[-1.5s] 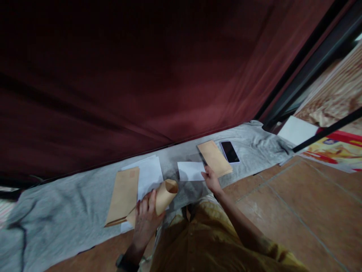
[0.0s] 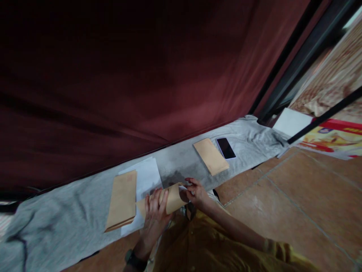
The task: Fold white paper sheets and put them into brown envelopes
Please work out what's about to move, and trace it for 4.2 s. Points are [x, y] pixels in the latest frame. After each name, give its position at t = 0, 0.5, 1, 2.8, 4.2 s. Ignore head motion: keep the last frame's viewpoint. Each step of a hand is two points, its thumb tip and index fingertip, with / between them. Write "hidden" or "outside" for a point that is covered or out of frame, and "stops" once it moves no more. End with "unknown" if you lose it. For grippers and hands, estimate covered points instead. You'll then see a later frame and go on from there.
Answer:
brown envelope: [164, 201] [165, 199] [170, 181] [171, 182] [181, 170]
folded white paper sheet: [183, 188] [184, 187] [193, 175] [193, 183] hidden
left hand: [168, 207]/[167, 192] [170, 207]/[170, 190] [168, 202]/[158, 192] [181, 192]/[178, 189] [181, 189]/[173, 181]
right hand: [186, 191]/[184, 196] [187, 191]/[183, 192] [191, 180]/[191, 186] [192, 183]/[193, 183] [192, 187]/[192, 192]

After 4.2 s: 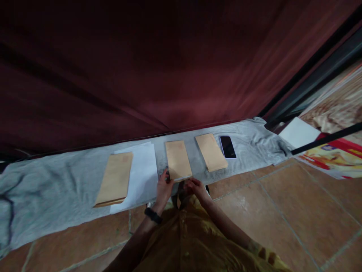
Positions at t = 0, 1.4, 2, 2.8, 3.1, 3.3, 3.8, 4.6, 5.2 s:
left hand: [175, 179]/[169, 170] [170, 183]/[176, 177] [174, 183]/[176, 177] [171, 182]/[176, 178] [171, 183]/[175, 177] [178, 190]/[183, 180] [180, 192]/[182, 180] [180, 191]/[180, 178] [182, 187]/[182, 176]
right hand: [187, 180]/[186, 184] [184, 178]/[180, 173] [186, 175]/[182, 173] [186, 176]/[184, 176] [186, 176]/[184, 175] [186, 176]/[184, 175] [182, 183]/[178, 177] [186, 189]/[184, 177] [187, 187]/[186, 176]

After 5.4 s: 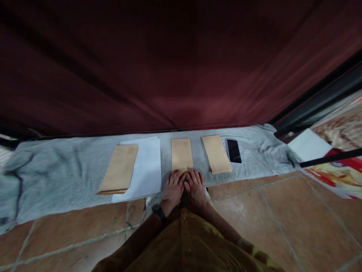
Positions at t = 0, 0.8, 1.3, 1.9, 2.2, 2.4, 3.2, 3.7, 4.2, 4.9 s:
left hand: [182, 184]/[185, 174] [180, 186]/[179, 174] [180, 186]/[184, 174] [182, 186]/[178, 173] [191, 175]/[190, 163] [192, 171]/[189, 160] [183, 158]/[177, 148] [184, 184]/[182, 171] [185, 191]/[183, 177] [182, 192]/[184, 177]
right hand: [186, 184]/[186, 173] [194, 184]/[192, 174] [185, 184]/[183, 173] [188, 185]/[188, 173] [188, 188]/[186, 176] [188, 189]/[185, 176] [189, 184]/[187, 173] [189, 185]/[187, 174] [189, 185]/[188, 174] [186, 188]/[185, 176]

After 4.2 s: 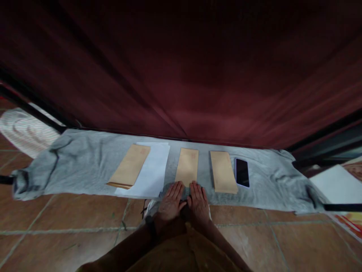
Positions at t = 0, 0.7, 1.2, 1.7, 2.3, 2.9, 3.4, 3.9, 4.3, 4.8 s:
left hand: [185, 202]/[185, 187] [182, 203]/[186, 187] [183, 204]/[183, 186] [176, 199]/[183, 185] [177, 200]/[182, 185] [184, 200]/[187, 185] [181, 197]/[188, 184] [180, 199]/[182, 183] [181, 199]/[180, 183] [184, 200]/[190, 186]
right hand: [190, 196]/[191, 184] [187, 199]/[187, 186] [193, 200]/[193, 187] [183, 197]/[183, 184] [188, 198]/[189, 185] [190, 198]/[192, 186] [187, 197]/[188, 185] [193, 197]/[195, 185] stops

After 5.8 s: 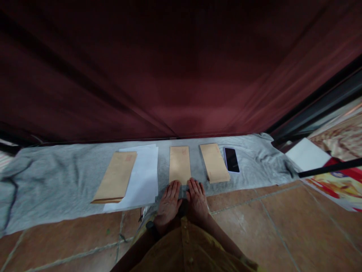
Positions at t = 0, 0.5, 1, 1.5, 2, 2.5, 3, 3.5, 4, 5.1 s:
brown envelope: [180, 165] [180, 165] [180, 160] [173, 162] [178, 166] stops
left hand: [179, 198]/[180, 184] [183, 197]/[181, 183] [180, 189]/[181, 178] [182, 180]/[182, 179] [178, 182]/[176, 182] [172, 185]/[169, 180] [177, 197]/[179, 183] [177, 199]/[175, 184] [182, 197]/[185, 184] [179, 198]/[175, 186]
right hand: [189, 193]/[188, 182] [191, 181]/[190, 179] [188, 177]/[186, 179] [184, 189]/[178, 181] [197, 185]/[194, 177] [182, 195]/[178, 185] [180, 192]/[178, 182] [187, 193]/[185, 182] [190, 194]/[185, 183] [185, 194]/[186, 182]

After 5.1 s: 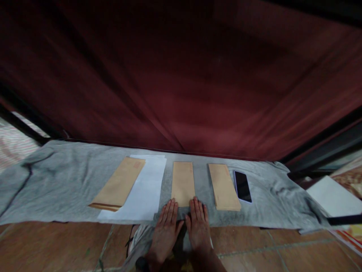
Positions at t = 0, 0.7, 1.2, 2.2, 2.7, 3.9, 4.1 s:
left hand: [181, 221]/[178, 204] [181, 222]/[186, 206] [181, 221]/[184, 205] [185, 219]/[190, 204] [183, 219]/[181, 202] [181, 220]/[178, 203] [189, 218]/[191, 203]
right hand: [187, 216]/[191, 201] [190, 217]/[191, 203] [187, 216]/[188, 203] [193, 215]/[191, 203] [194, 213]/[194, 202] stops

